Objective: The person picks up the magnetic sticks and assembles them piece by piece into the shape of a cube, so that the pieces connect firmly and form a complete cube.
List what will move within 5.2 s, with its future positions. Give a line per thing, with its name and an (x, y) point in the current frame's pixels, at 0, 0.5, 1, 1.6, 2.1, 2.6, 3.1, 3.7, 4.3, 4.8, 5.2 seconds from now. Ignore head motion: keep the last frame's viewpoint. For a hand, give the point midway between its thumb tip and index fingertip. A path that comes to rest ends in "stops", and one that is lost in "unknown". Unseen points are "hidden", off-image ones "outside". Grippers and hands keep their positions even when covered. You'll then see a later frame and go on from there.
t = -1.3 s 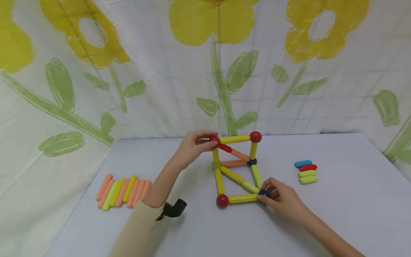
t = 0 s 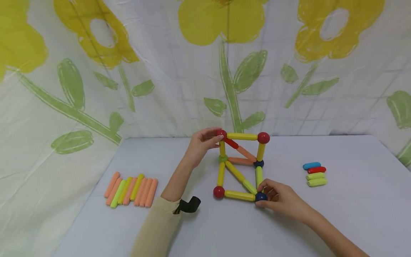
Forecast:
long peach magnetic stick: (151, 193) (151, 193) (151, 193) (154, 184) (182, 171) (213, 169) (219, 179) stops
left hand: (218, 133) (178, 159) (151, 192) (154, 184) (176, 168) (213, 170) (219, 182) (187, 167) (144, 185) (145, 191) (151, 188)

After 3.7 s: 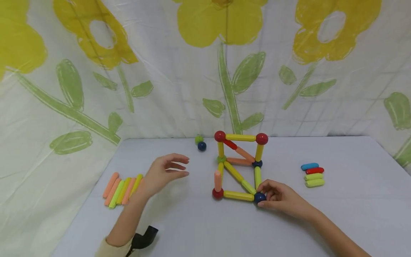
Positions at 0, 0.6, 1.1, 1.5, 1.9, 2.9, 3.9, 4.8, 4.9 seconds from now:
long peach magnetic stick: (144, 193) (144, 193) (145, 191) (149, 189) (149, 187) (174, 166) hidden (203, 153) (204, 158)
dark blue magnetic ball: (202, 146) (202, 146) (202, 146) (202, 146) (202, 146) (202, 146) (201, 147) (215, 161) (216, 165)
left hand: (185, 167) (143, 185) (144, 192) (150, 188) (153, 181) (176, 155) (200, 147) (212, 161) (213, 165)

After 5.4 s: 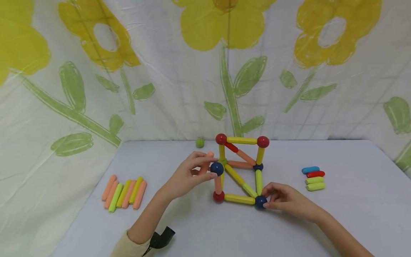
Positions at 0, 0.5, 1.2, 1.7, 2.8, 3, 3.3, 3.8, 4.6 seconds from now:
long peach magnetic stick: (206, 163) (209, 155) (218, 154) stops
left hand: (214, 168) (209, 145) (213, 147) (215, 148) (212, 150) (201, 150) (171, 155) (136, 174) (149, 187)
right hand: (260, 201) (261, 201) (261, 201) (261, 200) (294, 173) (302, 170) (306, 167) stops

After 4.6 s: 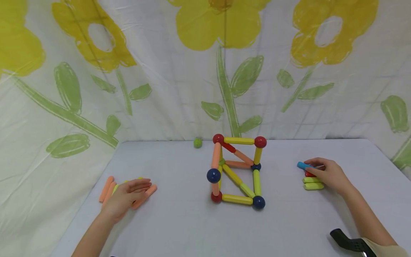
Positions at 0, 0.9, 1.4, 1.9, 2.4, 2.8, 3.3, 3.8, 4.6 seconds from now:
long peach magnetic stick: (145, 196) (150, 198) (163, 167) (201, 160) (216, 177) (222, 182) stops
short blue magnetic stick: (306, 166) (305, 161) (295, 141) (268, 152) (253, 174) (250, 178) (248, 182) (250, 178) (254, 176)
left hand: (146, 188) (154, 191) (167, 160) (201, 157) (216, 174) (221, 178) stops
right hand: (304, 166) (305, 160) (293, 141) (266, 154) (249, 175) (246, 180) (242, 184) (245, 181) (250, 177)

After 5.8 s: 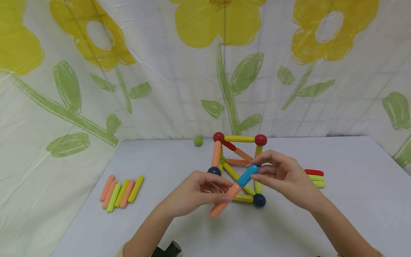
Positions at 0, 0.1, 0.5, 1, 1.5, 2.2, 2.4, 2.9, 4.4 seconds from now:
long peach magnetic stick: (225, 201) (224, 199) (203, 169) (201, 166) (210, 175) (211, 169) (211, 165) hidden hidden
short blue magnetic stick: (248, 176) (247, 173) (210, 138) (201, 142) (209, 151) (207, 150) (209, 150) (213, 148) hidden
left hand: (229, 192) (227, 190) (201, 159) (197, 158) (206, 166) (205, 157) (207, 154) (210, 154) (216, 152)
right hand: (250, 171) (251, 169) (252, 164) (255, 170) (256, 165) stops

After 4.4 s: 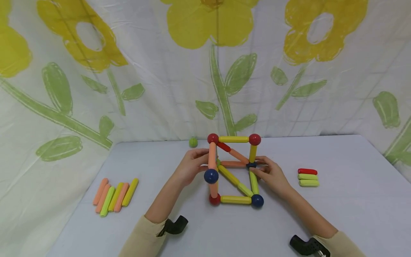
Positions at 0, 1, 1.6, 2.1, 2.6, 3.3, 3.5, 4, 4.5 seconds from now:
long peach magnetic stick: (213, 190) (213, 190) (213, 190) (213, 190) (213, 190) (213, 190) (213, 190) (213, 190) (208, 168)
long peach magnetic stick: (212, 156) (212, 156) (212, 156) (212, 156) (212, 156) (212, 156) (212, 156) (212, 156) (219, 141)
dark blue magnetic ball: (211, 176) (211, 176) (211, 176) (211, 176) (211, 176) (211, 176) (211, 176) (211, 177) (205, 153)
short blue magnetic stick: hidden hidden hidden (216, 153) (216, 153) (216, 153) (216, 153) (216, 153) (226, 143)
left hand: (211, 153) (210, 163) (210, 163) (210, 164) (210, 164) (203, 164) (200, 165) (208, 175) (201, 153)
right hand: (249, 164) (249, 164) (249, 164) (249, 164) (249, 164) (248, 164) (248, 163) (248, 163) (259, 172)

